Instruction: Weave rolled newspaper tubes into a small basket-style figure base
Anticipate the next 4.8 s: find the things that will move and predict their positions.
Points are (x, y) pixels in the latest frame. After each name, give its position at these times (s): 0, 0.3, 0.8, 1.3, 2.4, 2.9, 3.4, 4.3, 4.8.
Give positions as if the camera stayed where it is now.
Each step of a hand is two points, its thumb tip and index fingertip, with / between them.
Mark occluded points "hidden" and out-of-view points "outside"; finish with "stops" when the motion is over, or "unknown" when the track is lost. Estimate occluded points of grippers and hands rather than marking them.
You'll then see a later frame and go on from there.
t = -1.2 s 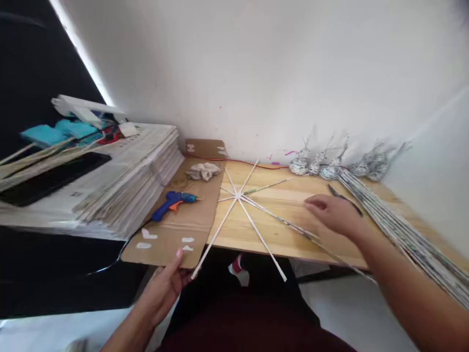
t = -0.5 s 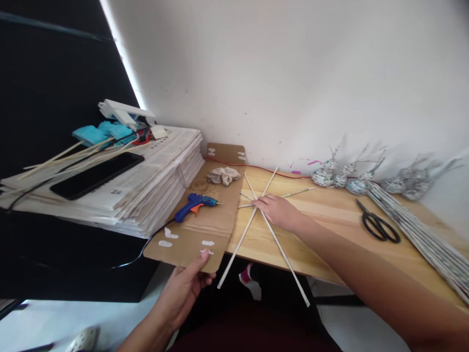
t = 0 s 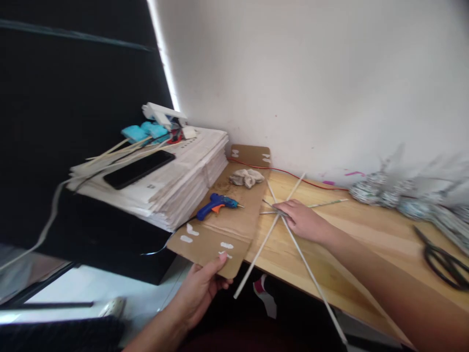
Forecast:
star-shaped newspaper tube base: (280, 212) (298, 223) (328, 241) (352, 252) (369, 255) (335, 231) (329, 233) (338, 232) (348, 236)
brown cardboard sheet: (226, 217) (236, 211) (229, 214) (225, 214) stops
woven newspaper figure: (364, 191) (364, 191) (364, 191) (364, 191) (364, 191) (364, 191) (364, 191) (364, 191) (374, 189)
left hand: (229, 255)/(231, 254) (228, 252)/(232, 255) (231, 257)/(232, 265) (229, 257)/(227, 256) (229, 259)/(227, 255) (250, 311)/outside (307, 312)/(312, 319) (326, 271)/(320, 263) (324, 266)/(324, 265)
right hand: (290, 217)/(275, 210) (308, 227)/(291, 224) (339, 245)/(321, 243) (363, 257)/(339, 249) (343, 234)/(341, 237) (310, 211)/(307, 210) (363, 227)/(364, 230) (365, 194)/(362, 198) (372, 191)/(393, 188)

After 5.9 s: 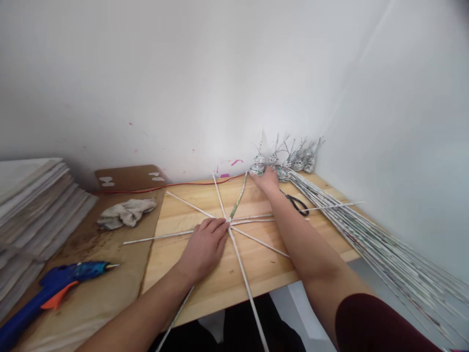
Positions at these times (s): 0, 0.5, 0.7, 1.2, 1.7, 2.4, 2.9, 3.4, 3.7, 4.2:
left hand: (225, 235)/(231, 224) (225, 232)/(232, 224) (218, 225)/(223, 218) (217, 239)/(223, 232) (228, 228)/(232, 225) (229, 232)/(231, 229) (228, 229)/(230, 226) (229, 231)/(234, 223) (228, 228)/(234, 223) (225, 230)/(235, 219)
right hand: (253, 174)/(264, 169) (246, 222)/(246, 223) (242, 223)/(244, 229) (240, 225)/(240, 225) (240, 224)/(240, 222) (238, 218)/(239, 219) (238, 223)/(237, 228) (237, 225)/(235, 228) (243, 230)/(236, 233) (242, 231)/(236, 232)

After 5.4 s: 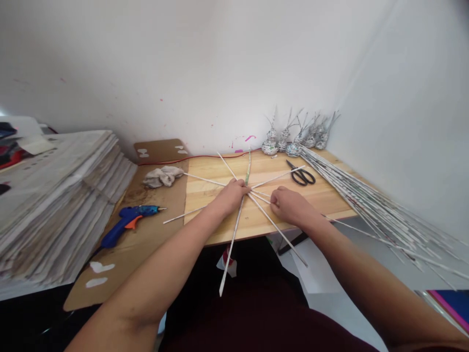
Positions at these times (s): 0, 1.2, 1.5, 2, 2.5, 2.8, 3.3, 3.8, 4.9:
star-shaped newspaper tube base: (246, 189) (258, 191) stops
left hand: (247, 192)/(253, 192) (260, 192)/(260, 195) (259, 192)/(262, 192) stops
right hand: (275, 202)/(274, 203) (279, 181)/(279, 182) (274, 191)/(272, 191) (271, 193)/(265, 192) (271, 192)/(265, 195) stops

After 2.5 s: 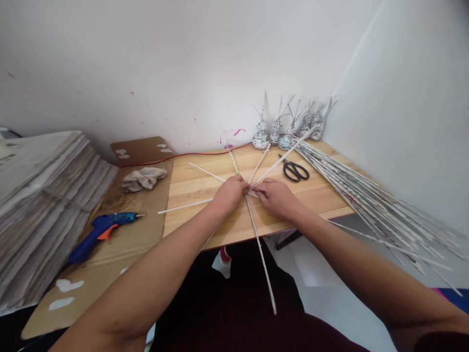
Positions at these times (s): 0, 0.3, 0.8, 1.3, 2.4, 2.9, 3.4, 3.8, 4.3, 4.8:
right hand: (259, 191)/(253, 194) (260, 193)/(252, 195) (258, 193)/(252, 197) (259, 194)/(252, 195) (260, 195)/(255, 197) (257, 195)/(256, 199) (253, 198)/(252, 204) (252, 200)/(250, 202) (258, 204)/(254, 207) (269, 222)/(263, 224)

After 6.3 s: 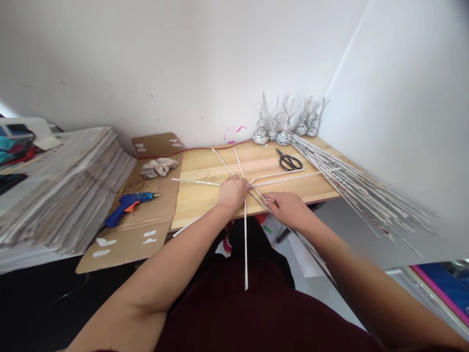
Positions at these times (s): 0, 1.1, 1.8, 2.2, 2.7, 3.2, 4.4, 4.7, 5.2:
right hand: (266, 200)/(264, 206) (255, 181)/(256, 181) (262, 184)/(261, 183) (261, 186)/(256, 185) (258, 185)/(254, 188) (257, 186)/(253, 189) (264, 207)/(259, 206) (259, 219)/(251, 206) (263, 201)/(258, 191)

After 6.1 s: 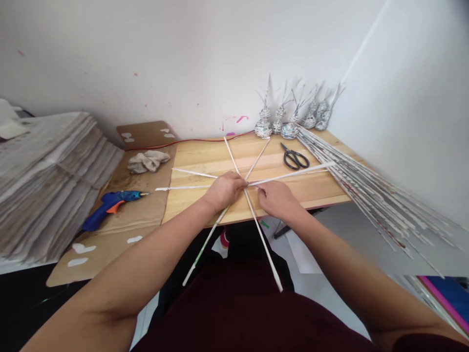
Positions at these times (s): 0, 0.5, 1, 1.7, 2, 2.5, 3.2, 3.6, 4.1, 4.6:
star-shaped newspaper tube base: (245, 184) (246, 183) (246, 184) (246, 181) (246, 181) (245, 183) (249, 182) (250, 183) (255, 187) (250, 155)
left hand: (245, 186)/(248, 188) (245, 185)/(247, 185) (246, 184)/(247, 186) (245, 182)/(248, 182) (245, 182)/(248, 184) (242, 182)/(248, 183) (246, 182)/(250, 181) (247, 183)/(249, 180) (249, 189)/(253, 184) (225, 181)/(238, 174)
right hand: (261, 189)/(256, 192) (259, 192)/(250, 191) (253, 191)/(251, 195) (256, 186)/(254, 191) (253, 183)/(254, 191) (249, 192)/(248, 199) (260, 189)/(255, 193) (257, 193)/(256, 194) (270, 193)/(263, 188) (274, 167)/(262, 152)

